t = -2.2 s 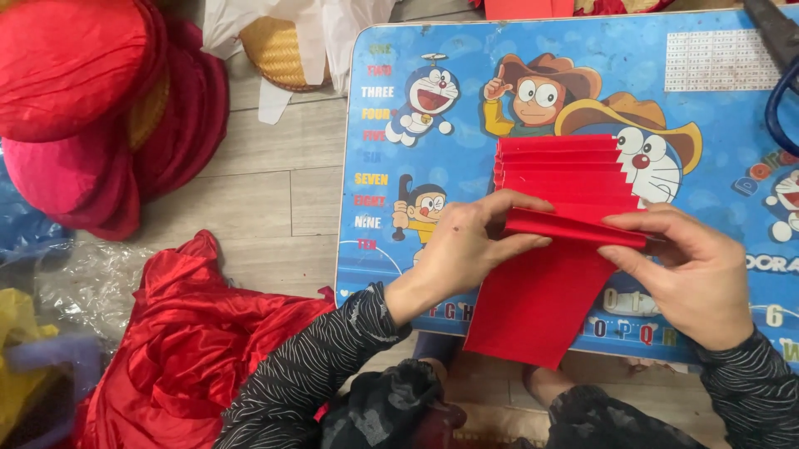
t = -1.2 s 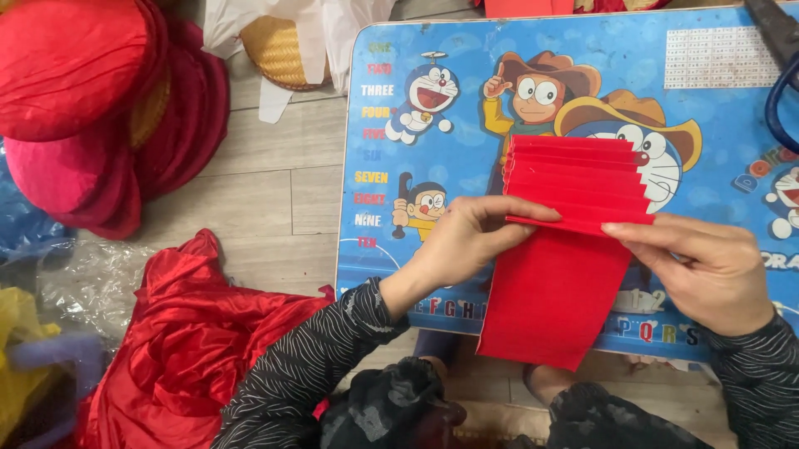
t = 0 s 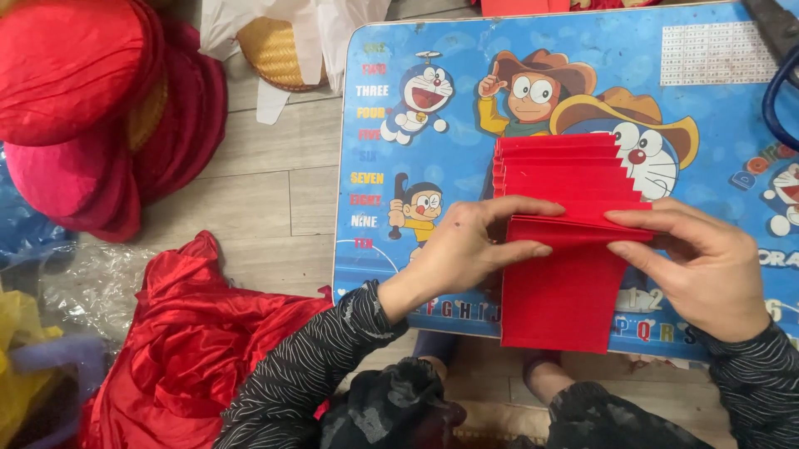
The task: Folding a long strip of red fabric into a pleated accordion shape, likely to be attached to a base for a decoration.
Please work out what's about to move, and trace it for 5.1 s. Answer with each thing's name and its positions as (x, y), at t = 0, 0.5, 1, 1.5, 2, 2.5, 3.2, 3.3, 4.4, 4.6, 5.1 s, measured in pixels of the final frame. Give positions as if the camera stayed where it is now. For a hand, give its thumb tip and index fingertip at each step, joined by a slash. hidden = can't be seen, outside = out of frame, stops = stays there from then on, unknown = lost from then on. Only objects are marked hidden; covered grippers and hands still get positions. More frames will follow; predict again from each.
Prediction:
red accordion-pleated fabric strip: (568, 232) (569, 227) (567, 229) (569, 242) (566, 235) (565, 235) (564, 241) (564, 234) (567, 216) (566, 215) (567, 233)
left hand: (540, 253)/(555, 212) (540, 238)/(546, 218) (535, 231)/(555, 214) (527, 237)/(557, 219) (532, 235)/(555, 217) (526, 240)/(559, 221) (539, 267)/(559, 220) (538, 260)/(557, 218) (543, 241)/(548, 215) (539, 232)/(545, 213) (526, 240)/(558, 221)
right hand: (617, 253)/(618, 220) (624, 249)/(621, 223) (623, 246)/(616, 219) (626, 252)/(610, 226) (613, 267)/(607, 223) (611, 265)/(601, 232) (610, 272)/(606, 224) (609, 270)/(607, 224) (618, 245)/(620, 221) (615, 247)/(615, 217) (626, 256)/(614, 228)

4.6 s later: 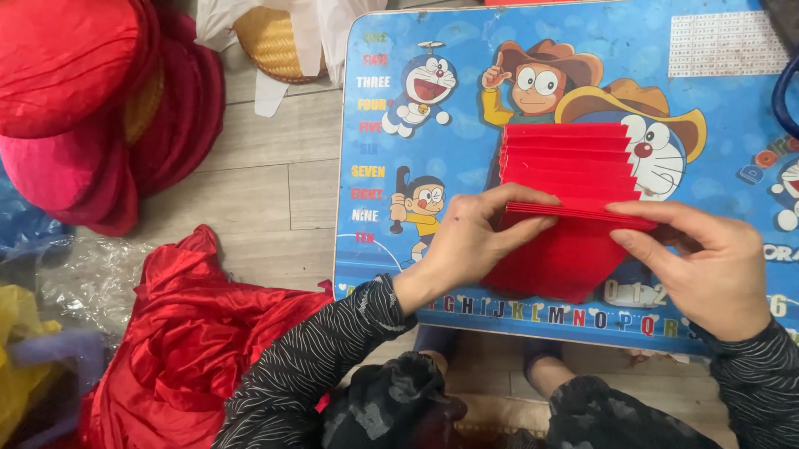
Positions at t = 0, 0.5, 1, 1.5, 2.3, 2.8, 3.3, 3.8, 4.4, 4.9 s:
red accordion-pleated fabric strip: (571, 207) (571, 226) (571, 216) (568, 216) (571, 213) (573, 201) (574, 209) (574, 198) (574, 210) (580, 218)
left hand: (542, 225)/(549, 205) (529, 234)/(563, 213) (535, 233)/(555, 215) (532, 234)/(562, 213) (546, 257)/(557, 206) (536, 233)/(540, 199) (540, 228)/(539, 214) (556, 232)/(550, 217) (533, 201)/(553, 207) (534, 227)/(565, 206)
right hand: (620, 240)/(621, 209) (632, 249)/(619, 221) (617, 267)/(606, 219) (606, 261)/(605, 219) (612, 245)/(608, 214) (616, 248)/(614, 212) (619, 239)/(624, 216) (609, 240)/(618, 215) (626, 233)/(623, 210) (638, 242)/(619, 212)

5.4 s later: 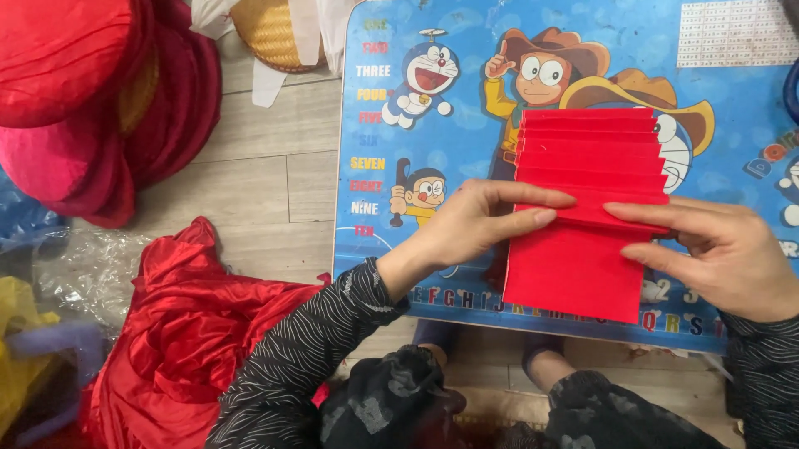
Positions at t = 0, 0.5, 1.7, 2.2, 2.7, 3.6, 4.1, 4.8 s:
red accordion-pleated fabric strip: (586, 210) (585, 194) (579, 188) (580, 191) (582, 185) (583, 183) (587, 183) (576, 181)
right hand: (635, 250)/(619, 210) (621, 249)/(618, 202) (623, 226)/(618, 197) (631, 239)/(609, 205) (614, 249)/(609, 203) (622, 235)/(618, 207) (629, 236)/(622, 204) (631, 243)/(611, 204)

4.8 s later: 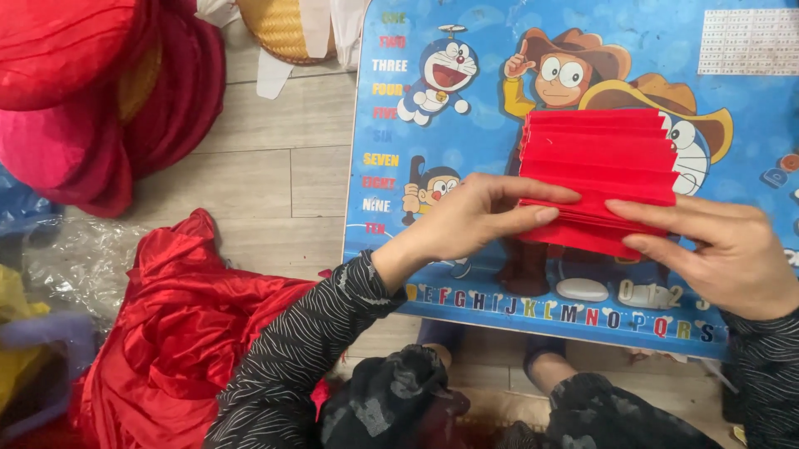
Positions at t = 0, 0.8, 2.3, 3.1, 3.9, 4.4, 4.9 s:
red accordion-pleated fabric strip: (595, 181) (595, 174) (614, 171) hidden (759, 132) stops
left hand: (549, 216)/(573, 205) (556, 241)/(576, 197) (560, 209)/(567, 189) (496, 174)/(510, 152) (466, 67)/(472, 46) (455, 107)/(475, 63) (449, 111)/(469, 68)
right hand: (638, 246)/(620, 206) (619, 256)/(619, 206) (649, 238)/(645, 216) unknown

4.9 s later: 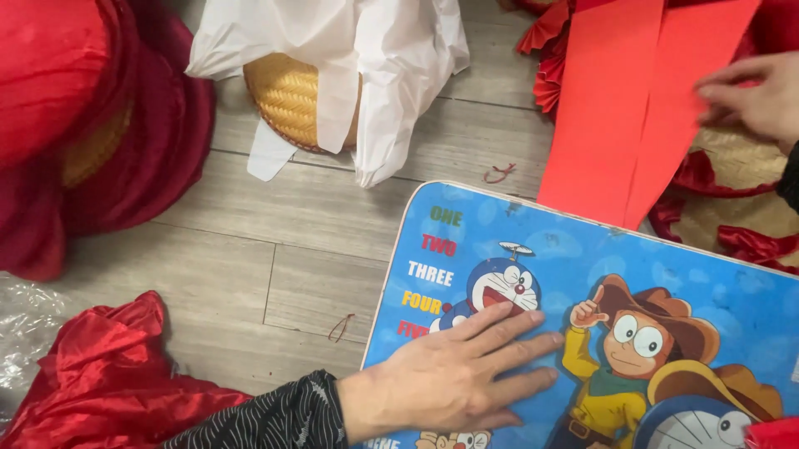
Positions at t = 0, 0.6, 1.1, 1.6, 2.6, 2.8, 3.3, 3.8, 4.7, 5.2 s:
long red fabric strip: (684, 94) (796, 406) outside outside outside outside outside outside outside outside
left hand: (511, 418)/(548, 371) outside/(646, 448) outside outside outside outside outside outside outside outside
right hand: (705, 91)/(700, 85) outside outside outside outside outside outside outside outside outside

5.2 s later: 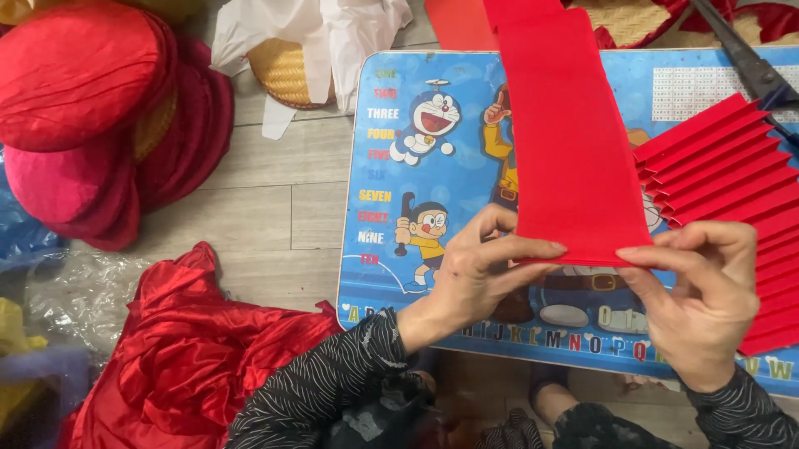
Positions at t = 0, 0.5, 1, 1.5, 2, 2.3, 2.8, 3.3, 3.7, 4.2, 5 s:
long red fabric strip: (569, 137) (569, 138) (583, 136) (565, 136) (565, 137) (575, 139) (576, 141) (580, 142) (589, 142) (568, 140) (570, 142)
left hand: (547, 270)/(556, 249) (547, 279)/(550, 262) (552, 282)/(558, 260) (550, 281)/(558, 247) (543, 281)/(550, 256) (549, 282)/(550, 260) (552, 280)/(560, 250) (550, 281)/(550, 258) (549, 276)/(554, 256) (551, 274)/(561, 249) (559, 289)/(577, 254)
right hand: (617, 268)/(629, 256) (613, 282)/(610, 265) (625, 294)/(640, 262) (629, 278)/(641, 256) (609, 288)/(612, 264) (621, 289)/(629, 265) (626, 280)/(638, 254) (619, 291)/(627, 266) (625, 287)/(645, 255) (625, 280)/(641, 255) (622, 294)/(634, 260)

